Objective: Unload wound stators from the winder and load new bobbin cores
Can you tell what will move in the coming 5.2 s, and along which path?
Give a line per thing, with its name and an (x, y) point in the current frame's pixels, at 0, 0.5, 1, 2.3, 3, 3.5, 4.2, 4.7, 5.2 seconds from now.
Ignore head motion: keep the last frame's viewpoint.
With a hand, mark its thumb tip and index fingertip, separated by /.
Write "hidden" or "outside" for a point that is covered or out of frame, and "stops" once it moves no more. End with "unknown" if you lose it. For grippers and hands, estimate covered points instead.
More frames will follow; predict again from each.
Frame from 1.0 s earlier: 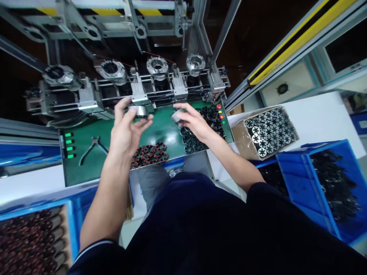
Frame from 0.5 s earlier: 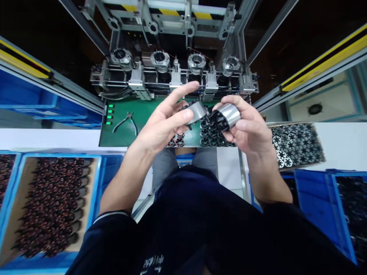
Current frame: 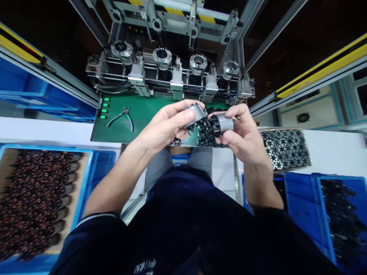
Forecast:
steel stator core with black bobbin: (195, 115) (188, 111) (183, 87) (175, 71) (169, 138) (167, 132) (170, 105) (199, 46) (199, 56)
steel stator core with black bobbin: (222, 124) (217, 115) (217, 92) (216, 75) (236, 62) (230, 66) stops
left hand: (199, 109)/(203, 109) (193, 101)/(195, 101) (187, 85)/(186, 77) (182, 80)/(177, 66) (170, 135)/(167, 133) (164, 126)/(171, 132) (162, 100)/(174, 104) (120, 43)/(104, 34) (134, 68)/(113, 43)
right hand: (223, 135)/(222, 113) (217, 118)/(213, 100) (212, 95)/(214, 79) (212, 77)/(214, 66) (227, 67)/(233, 56) (228, 82)/(233, 54) (177, 115)/(157, 86) (189, 49)/(196, 35) (190, 54)/(206, 47)

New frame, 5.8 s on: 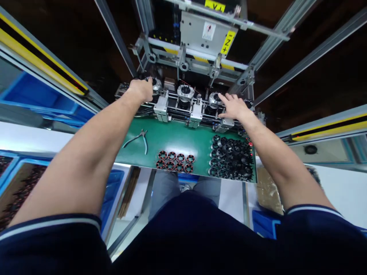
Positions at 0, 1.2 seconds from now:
left hand: (157, 92)/(151, 74) (130, 147)/(129, 143)
right hand: (216, 116)/(220, 92) (253, 170)/(253, 161)

